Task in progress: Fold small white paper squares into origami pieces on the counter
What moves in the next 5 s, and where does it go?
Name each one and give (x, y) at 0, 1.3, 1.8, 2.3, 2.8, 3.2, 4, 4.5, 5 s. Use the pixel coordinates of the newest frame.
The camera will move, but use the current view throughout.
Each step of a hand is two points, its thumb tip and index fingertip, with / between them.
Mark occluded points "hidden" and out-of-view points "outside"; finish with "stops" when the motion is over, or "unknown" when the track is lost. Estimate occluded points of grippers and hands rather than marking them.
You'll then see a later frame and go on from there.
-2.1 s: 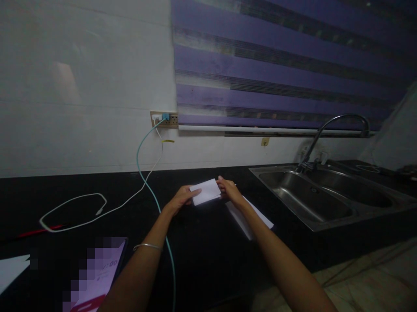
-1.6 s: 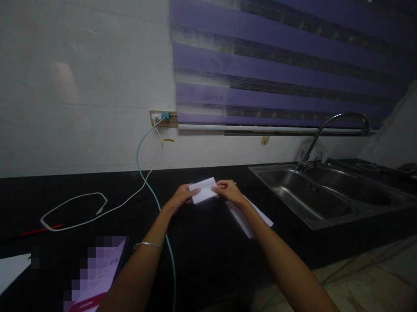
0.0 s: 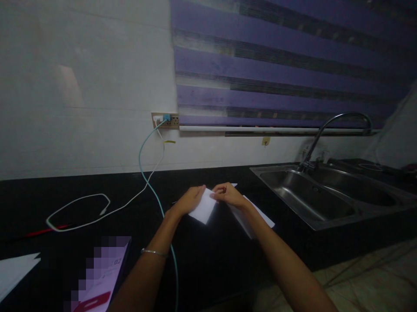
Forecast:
small folded white paper: (204, 206) (211, 195) (212, 193) (210, 198) (208, 190) (206, 191) (205, 192) (206, 190) (208, 195)
left hand: (207, 188)/(206, 199) (207, 195)/(202, 209) (207, 194)/(204, 206) (206, 191)/(206, 203) (205, 188)/(206, 189) (196, 183)/(200, 185) (205, 187)/(206, 196) (207, 194)/(204, 205) (211, 198)/(207, 207)
right hand: (211, 196)/(212, 198) (216, 188)/(220, 193) (218, 187)/(220, 191) (216, 191)/(219, 196) (213, 189)/(212, 189) (214, 187)/(210, 185) (211, 192)/(211, 185) (212, 192)/(212, 182) (210, 190)/(210, 190)

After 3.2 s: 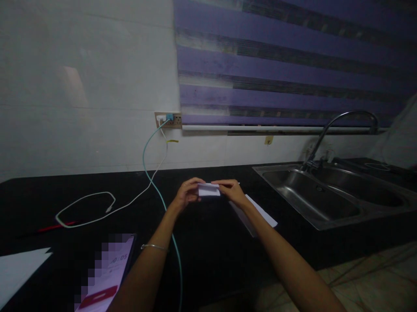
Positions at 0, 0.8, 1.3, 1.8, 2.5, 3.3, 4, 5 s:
small folded white paper: (209, 190) (208, 191) (209, 189) (211, 193) (212, 198) (216, 196) (213, 189) (210, 187)
left hand: (199, 182)/(203, 184) (208, 186)/(209, 195) (210, 193)/(207, 204) (214, 197)/(210, 205) (211, 191)/(210, 201) (212, 192)/(206, 205) (210, 190)/(208, 201) (211, 191)/(212, 193)
right hand: (217, 186)/(212, 184) (214, 191)/(214, 184) (215, 191)/(215, 181) (213, 189)/(213, 189) (214, 189)/(213, 193) (217, 186)/(216, 189) (217, 187)/(218, 192) (214, 185)/(216, 186)

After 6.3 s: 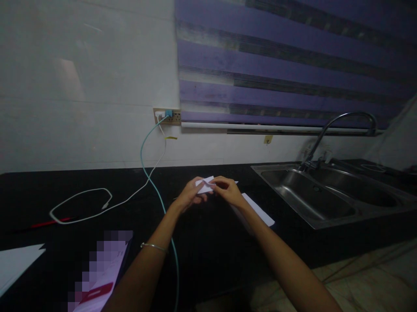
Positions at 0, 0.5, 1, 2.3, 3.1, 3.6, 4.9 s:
small folded white paper: (205, 185) (205, 184) (206, 182) (207, 174) (206, 175) (207, 176) (215, 183)
left hand: (207, 182)/(207, 183) (210, 182)/(206, 181) (207, 180)/(205, 178) (212, 181)/(210, 187) (212, 181)/(210, 188) (211, 182)/(210, 189) (215, 190)/(209, 200)
right hand: (212, 187)/(209, 184) (213, 189)/(209, 187) (214, 186)/(212, 181) (212, 184)/(213, 183) (210, 186)/(219, 177) (210, 187)/(216, 177) (217, 180)/(216, 186)

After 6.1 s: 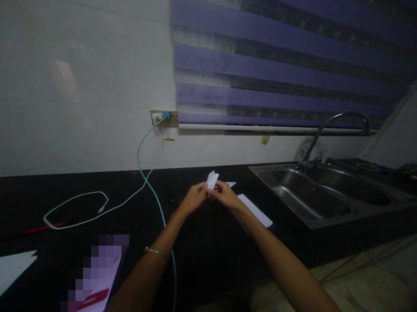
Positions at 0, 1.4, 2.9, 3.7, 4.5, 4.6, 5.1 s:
small folded white paper: (212, 181) (214, 183) (209, 192) (210, 188) stops
right hand: (208, 190)/(206, 189) (215, 180)/(215, 179) (216, 192)/(207, 188) (213, 189)/(210, 181) (211, 189)/(211, 190) stops

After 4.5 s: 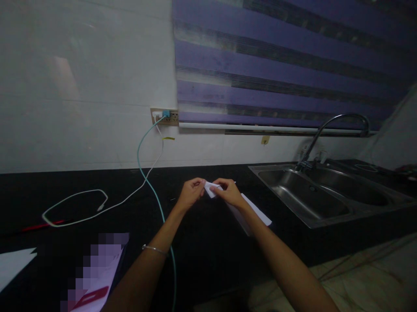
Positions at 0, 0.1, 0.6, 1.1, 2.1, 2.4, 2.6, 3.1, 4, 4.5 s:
left hand: (207, 181)/(207, 186) (208, 182)/(208, 186) (212, 187)/(214, 194) (212, 188)/(210, 198) (208, 182)/(207, 196) (206, 180)/(202, 193) (205, 181)/(200, 193) (204, 180)/(199, 193) (205, 180)/(205, 188) (204, 180)/(207, 179)
right hand: (211, 188)/(211, 189) (211, 188)/(212, 189) (211, 188)/(212, 188) (212, 186)/(212, 189) (210, 189)/(211, 193) (211, 187)/(208, 189) (211, 186)/(208, 188) (213, 183)/(207, 187) (210, 189)/(208, 182) (212, 187)/(209, 180)

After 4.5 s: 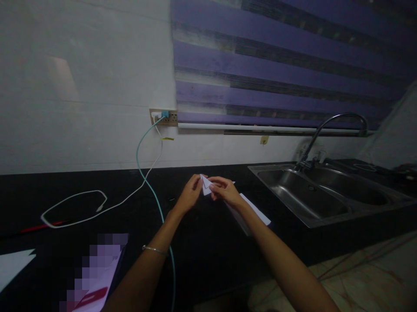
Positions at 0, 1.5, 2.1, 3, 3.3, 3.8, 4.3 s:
left hand: (203, 180)/(206, 179) (201, 178)/(202, 184) (204, 182)/(205, 186) (211, 187)/(209, 195) (209, 185)/(205, 199) (210, 186)/(208, 201) (211, 186)/(209, 203)
right hand: (211, 187)/(208, 180) (211, 186)/(210, 190) (212, 182)/(216, 181) (212, 184)/(216, 180) (214, 183)/(215, 180) (215, 184)/(219, 180) (212, 186)/(211, 180)

